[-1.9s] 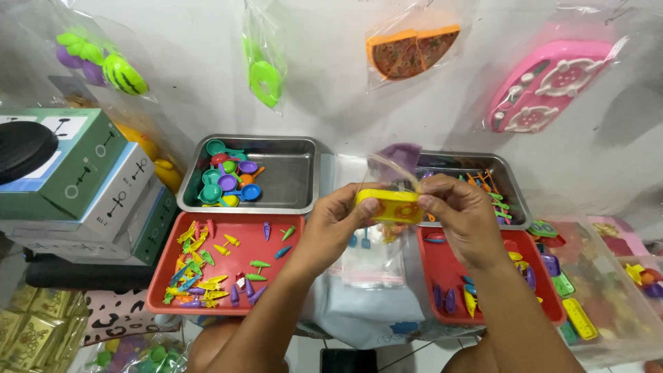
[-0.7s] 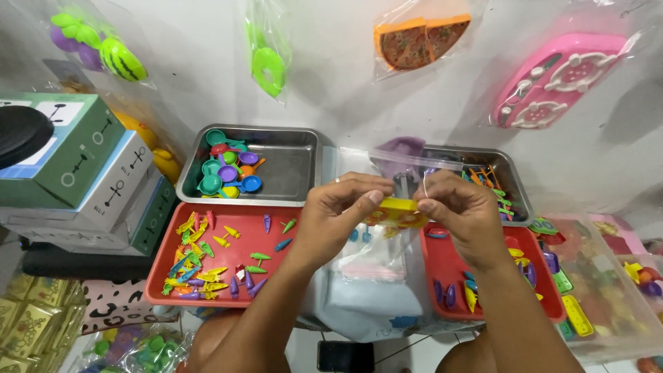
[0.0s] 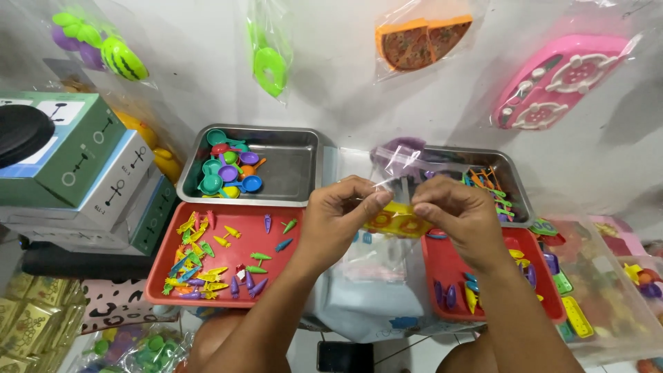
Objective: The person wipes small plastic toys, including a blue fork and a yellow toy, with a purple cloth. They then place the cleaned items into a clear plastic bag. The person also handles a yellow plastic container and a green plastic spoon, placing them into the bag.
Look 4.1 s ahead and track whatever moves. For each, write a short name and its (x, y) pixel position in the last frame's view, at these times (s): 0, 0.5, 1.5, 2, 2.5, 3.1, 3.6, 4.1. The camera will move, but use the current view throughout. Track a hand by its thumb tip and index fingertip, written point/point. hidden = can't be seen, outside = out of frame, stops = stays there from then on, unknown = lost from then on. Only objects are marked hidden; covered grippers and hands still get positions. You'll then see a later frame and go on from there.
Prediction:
yellow toy stove: (398, 221) (393, 222) (412, 227) (412, 205) (409, 211) (406, 217) (401, 229) (403, 211)
clear plastic bag: (410, 176) (414, 175) (428, 171) (457, 148) (441, 145) (448, 150) (462, 147) (444, 161)
left hand: (383, 199)/(387, 197) (382, 191)/(388, 186) (395, 215)/(399, 197) (404, 231)/(406, 206) (404, 236)/(403, 217) (406, 244)/(402, 223) (407, 242)/(409, 215) (397, 229)/(397, 212)
right hand: (417, 210)/(416, 205) (404, 221)/(410, 194) (420, 205)/(423, 184) (430, 195)/(431, 189) (427, 198)/(426, 192) (424, 205)/(429, 200) (430, 198)/(431, 191) (425, 205)/(427, 188)

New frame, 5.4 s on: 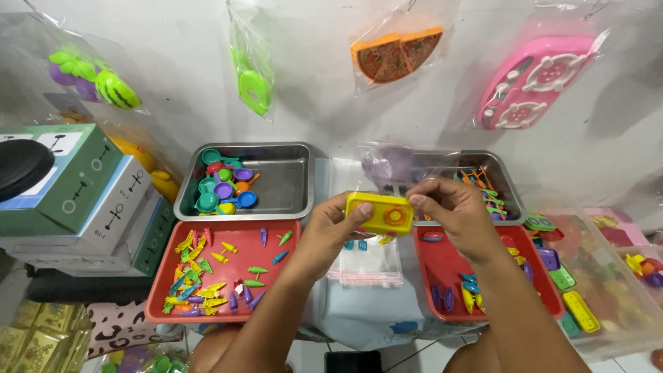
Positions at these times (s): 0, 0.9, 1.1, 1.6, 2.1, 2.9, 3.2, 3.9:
yellow toy stove: (380, 212) (372, 221) (382, 259) (352, 246) (317, 240) (311, 235) (312, 234) hidden
clear plastic bag: (396, 174) (409, 179) (430, 187) (366, 182) (310, 177) (304, 187) (307, 188) (336, 199)
blue toy utensils: (355, 245) (355, 245) (355, 245) (355, 245) (355, 245) (355, 245) (332, 250) (411, 260)
left hand: (370, 206)/(376, 201) (373, 211)/(377, 198) (374, 255)/(382, 241) (348, 195)/(358, 179) (284, 171)/(294, 162) (260, 165)/(272, 158) (263, 165)/(273, 158) (329, 185)/(338, 173)
right hand: (412, 201)/(408, 197) (416, 200)/(407, 175) (439, 183)/(427, 169) (378, 221)/(385, 179) (364, 214)/(361, 204) (347, 234)/(352, 220) (342, 246)/(352, 226) (441, 230)/(432, 229)

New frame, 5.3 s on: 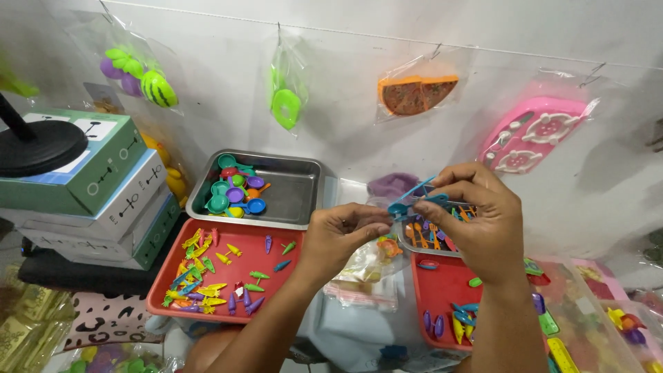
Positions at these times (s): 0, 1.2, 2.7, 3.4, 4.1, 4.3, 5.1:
blue toy utensils: (414, 200) (422, 201) (422, 214) (428, 230) (416, 226) (404, 222) (422, 227)
left hand: (390, 231)/(389, 211) (388, 235)/(385, 210) (388, 232)/(385, 212) (389, 230)/(389, 218) (384, 226)/(385, 214) (380, 220)/(381, 209) (388, 255)/(389, 243)
right hand: (415, 205)/(426, 199) (423, 205)/(433, 202) (395, 217)/(397, 209) (400, 214)/(400, 209) (389, 219)/(386, 208) (391, 227)/(396, 209) (413, 218)/(412, 219)

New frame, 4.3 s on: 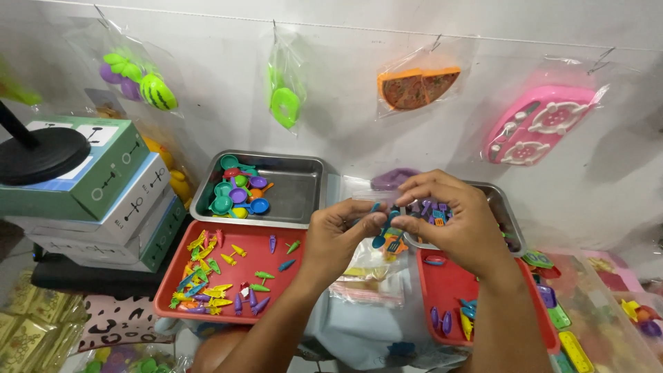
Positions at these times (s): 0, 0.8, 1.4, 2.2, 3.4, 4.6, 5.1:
yellow toy stove: (364, 274) (369, 283) (369, 265) (380, 269) (383, 263) (374, 251) (377, 253)
clear plastic bag: (378, 233) (386, 232) (391, 217) (401, 213) (404, 210) (424, 191) (423, 189)
blue toy utensils: (386, 229) (401, 228) (391, 212) (396, 212) (395, 211) (390, 221) (396, 230)
left hand: (383, 217)/(384, 206) (392, 252)/(393, 240) (384, 242)/(385, 223) (399, 258)/(399, 242) (396, 259)/(398, 244) (381, 222)/(380, 219) (386, 224)/(385, 219)
right hand: (393, 224)/(398, 206) (416, 215)/(415, 215) (404, 213)/(402, 205) (411, 202)/(409, 195) (416, 198)/(418, 189) (407, 216)/(405, 191) (397, 213)/(397, 202)

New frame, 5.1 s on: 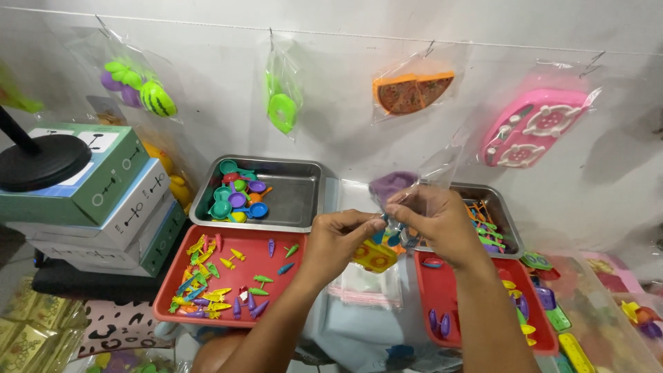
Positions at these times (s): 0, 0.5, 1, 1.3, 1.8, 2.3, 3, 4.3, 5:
yellow toy stove: (373, 255) (375, 249) (377, 243) (385, 252) (385, 251) (383, 244) (376, 234) (378, 233) (388, 240)
clear plastic bag: (416, 192) (414, 191) (431, 188) (434, 191) (421, 196) (447, 166) (446, 167) (429, 184) (428, 185)
blue toy utensils: (392, 232) (390, 241) (393, 216) (397, 218) (396, 212) (391, 203) (390, 199) (391, 200) (397, 204)
left hand: (381, 226)/(380, 221) (387, 232)/(385, 220) (385, 249)/(383, 221) (391, 255)/(392, 228) (386, 250)/(390, 218) (381, 246)/(382, 210) (382, 235)/(378, 198) (384, 237)/(376, 191) (386, 246)/(379, 222)
right hand: (391, 215)/(392, 204) (386, 222)/(384, 207) (397, 201)/(404, 191) (400, 199)/(407, 194) (397, 201)/(415, 165) (410, 199)/(412, 187) (415, 199)/(415, 190) (418, 202)/(420, 189) (418, 208)/(421, 197)

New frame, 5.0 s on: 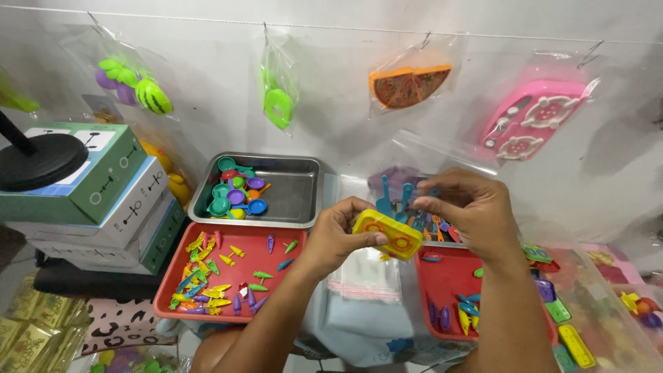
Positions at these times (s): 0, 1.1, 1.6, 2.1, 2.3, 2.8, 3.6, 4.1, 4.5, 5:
yellow toy stove: (387, 234) (386, 233) (389, 238) (389, 239) (391, 239) (389, 234) (386, 223) (380, 219) stops
clear plastic bag: (427, 178) (417, 185) (421, 195) (422, 189) (421, 195) (426, 189) (417, 178) (407, 173) (397, 184) (403, 186)
blue toy utensils: (396, 198) (395, 199) (405, 208) (404, 210) (406, 213) (405, 214) (393, 200) stops
left hand: (385, 241)/(378, 217) (386, 237)/(376, 214) (391, 247)/(386, 211) (389, 248)/(383, 218) (392, 252)/(386, 221) (390, 242)/(385, 214) (383, 229)/(382, 210) (381, 223)/(378, 203) (378, 218)/(376, 198) (377, 220)/(374, 194)
right hand: (417, 202)/(420, 191) (416, 190)/(412, 177) (431, 191)/(419, 186) (407, 204)/(408, 186) (407, 205)/(406, 191) (407, 196)/(410, 189) (409, 199)/(409, 187) (408, 193)/(404, 179) (414, 202)/(412, 191) (415, 203)/(413, 196)

